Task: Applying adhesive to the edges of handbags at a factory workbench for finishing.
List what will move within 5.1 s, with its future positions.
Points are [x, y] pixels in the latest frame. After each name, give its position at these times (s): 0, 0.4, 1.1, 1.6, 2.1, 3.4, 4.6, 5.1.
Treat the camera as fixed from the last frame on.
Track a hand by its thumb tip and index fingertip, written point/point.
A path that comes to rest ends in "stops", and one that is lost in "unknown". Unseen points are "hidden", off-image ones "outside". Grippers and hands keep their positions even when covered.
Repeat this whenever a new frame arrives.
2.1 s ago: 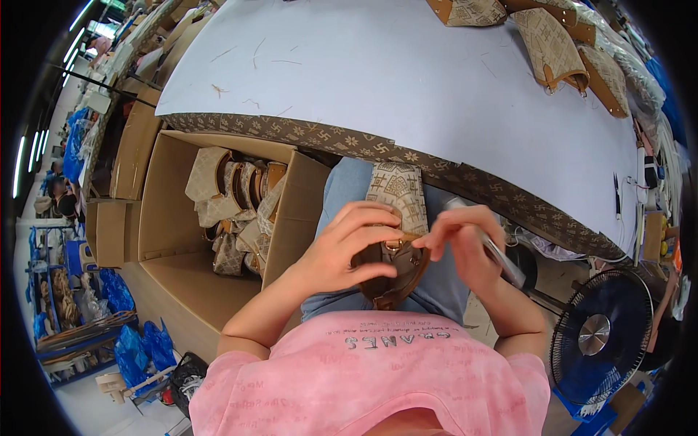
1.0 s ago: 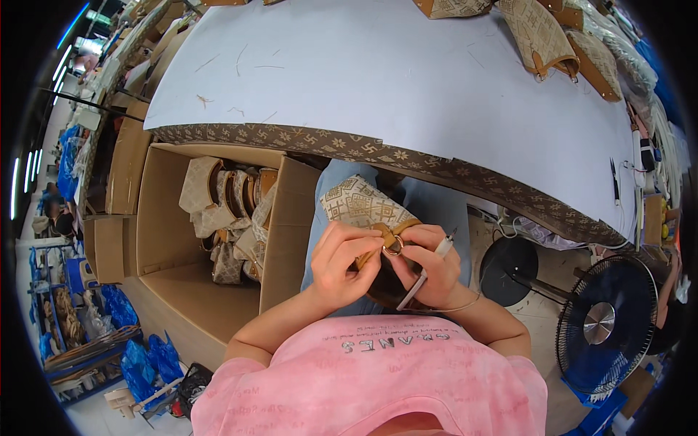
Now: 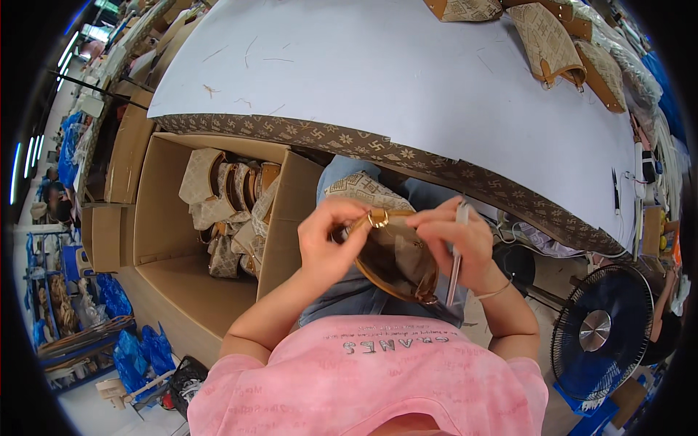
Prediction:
white and silver pen-shaped tool: [458, 251] [427, 226] [425, 255] [463, 257] [489, 216] [474, 255] hidden [460, 274]
left hand: [367, 225]/[362, 218] [366, 211]/[354, 200] [375, 228]/[380, 219] [380, 257]/[379, 245] [402, 270]/[393, 259] [392, 260]/[382, 258] stops
right hand: [421, 238]/[423, 235] [401, 212]/[399, 202] [422, 245]/[415, 233] [430, 262]/[416, 244] [482, 207]/[448, 225] [420, 267]/[433, 262] unknown

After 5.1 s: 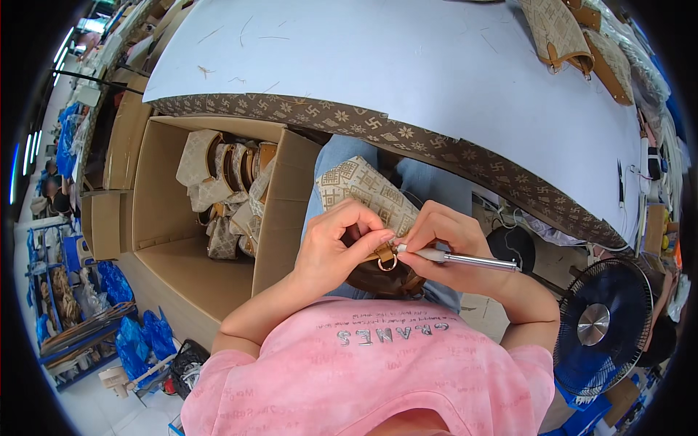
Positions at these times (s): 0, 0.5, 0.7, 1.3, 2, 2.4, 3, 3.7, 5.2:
white and silver pen-shaped tool: [458, 258] [502, 202] [502, 199] [449, 176] [440, 181] [436, 182] [436, 182] [436, 183] [396, 200]
beige patterned handbag with tan trim: [373, 218] [380, 210] [380, 227] [381, 225] [376, 219] [377, 219] [376, 219] [377, 219] [322, 172]
left hand: [387, 236]/[376, 234] [373, 211]/[376, 206] [347, 193]/[356, 179] [369, 175]/[369, 160] [366, 185]/[375, 178] [366, 188]/[376, 179] [366, 187]/[377, 180] [368, 188]/[376, 179] [286, 143]/[268, 127]
right hand: [403, 259]/[417, 251] [464, 199]/[473, 200] [473, 190]/[477, 191] [417, 168]/[423, 170] [387, 175]/[401, 173] [388, 179]/[397, 173] [384, 178]/[396, 175] [386, 176]/[398, 174] [353, 206]/[364, 185]

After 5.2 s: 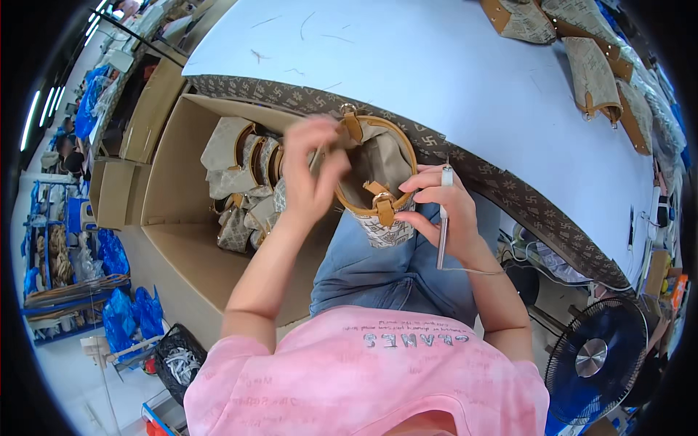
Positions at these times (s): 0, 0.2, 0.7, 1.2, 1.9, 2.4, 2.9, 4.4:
white and silver pen-shaped tool: [444, 218] [461, 226] [572, 258] [499, 242] [486, 254] [482, 258] hidden hidden
beige patterned handbag with tan trim: [376, 180] [366, 185] [467, 258] [438, 243] [431, 240] [430, 241] [431, 240] [247, 155]
left hand: [345, 145]/[332, 124] [382, 247]/[400, 214] [443, 260]/[423, 208] [395, 238]/[418, 228] [409, 227]/[424, 221] [408, 227]/[423, 221] [409, 228]/[423, 220] [242, 212]/[230, 202]
right hand: [399, 218]/[419, 199] [414, 219]/[437, 198] [619, 243]/[555, 248] [462, 232]/[470, 232] [435, 241]/[446, 242] [432, 244]/[444, 243] unknown

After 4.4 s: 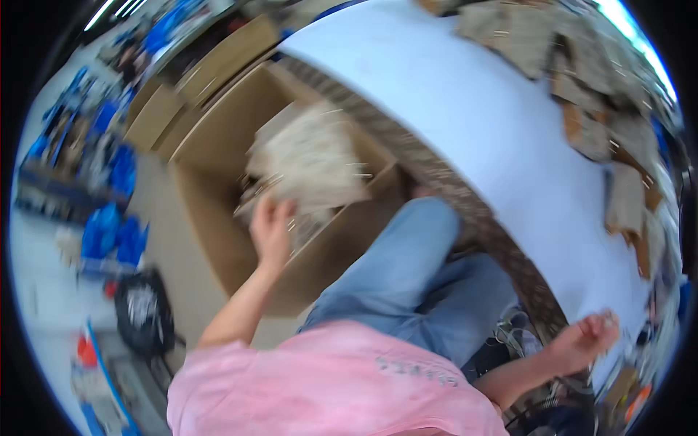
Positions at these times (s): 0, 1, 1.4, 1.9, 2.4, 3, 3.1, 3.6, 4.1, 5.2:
white and silver pen-shaped tool: hidden [593, 372] [501, 283] [451, 271] [463, 279] [509, 287] [507, 280] [481, 278] [477, 277] [474, 278]
beige patterned handbag with tan trim: hidden [581, 52] [442, 258] [406, 276] [410, 282] [418, 282] [418, 281] [420, 276] stops
left hand: [285, 207]/[276, 193] [577, 25]/[577, 8] [409, 209]/[415, 171] [404, 233]/[424, 218] [409, 243]/[419, 246] [425, 251]/[432, 248] [426, 251]/[432, 247] [416, 256]/[417, 252] stops
right hand: [610, 328]/[603, 330] [609, 360]/[603, 345] [466, 270]/[501, 266] [434, 255]/[450, 255] [442, 265]/[459, 261] [522, 287]/[486, 261] [528, 279]/[489, 259] [452, 261]/[456, 262] [444, 261]/[453, 264] [440, 259]/[450, 262]

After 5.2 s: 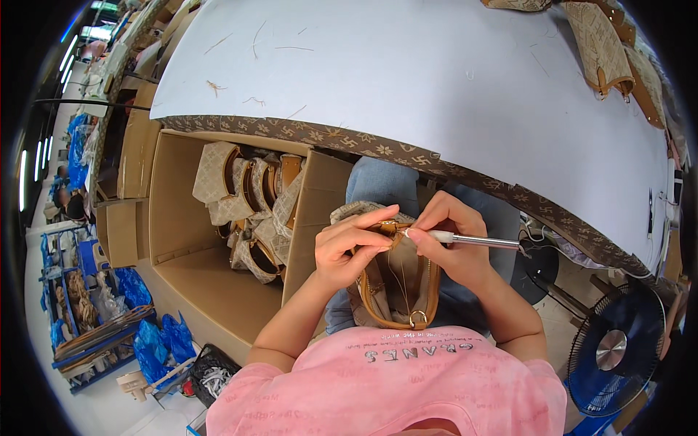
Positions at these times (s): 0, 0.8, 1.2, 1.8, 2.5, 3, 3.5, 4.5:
white and silver pen-shaped tool: [462, 239] [468, 234] [463, 262] [456, 285] [459, 295] [451, 309] [453, 313] [452, 320]
beige patterned handbag with tan trim: [390, 266] [381, 257] [373, 248] [377, 245] [374, 254] stops
left hand: [387, 246]/[385, 241] [368, 229]/[363, 221] [377, 307]/[363, 308] [375, 304]/[364, 305] [377, 314]/[386, 303] stops
right hand: [409, 235]/[423, 233] [434, 234]/[445, 238] [441, 256]/[450, 259] [433, 296]/[437, 293] [425, 298]/[433, 296] [405, 314]/[414, 308] stops

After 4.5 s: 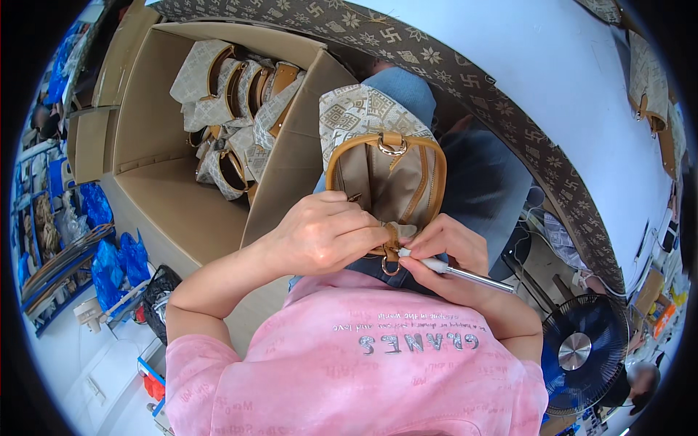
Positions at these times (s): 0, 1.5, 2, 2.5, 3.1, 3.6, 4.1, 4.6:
white and silver pen-shaped tool: [458, 272] [533, 245] [521, 247] [520, 249] [558, 247] [631, 309] [520, 208] [510, 219]
beige patterned handbag with tan trim: [382, 172] [474, 245] [470, 242] [471, 243] [485, 239] [465, 223] [455, 204] [453, 195]
left hand: [370, 242]/[383, 234] [473, 187]/[483, 178] [469, 187]/[479, 180] unknown
right hand: [402, 259]/[417, 255] [495, 213]/[505, 216] [478, 215]/[492, 218] [478, 218]/[492, 220] [530, 210]/[536, 217] [646, 291]/[644, 281] [491, 190]/[496, 192] [462, 200]/[475, 200]

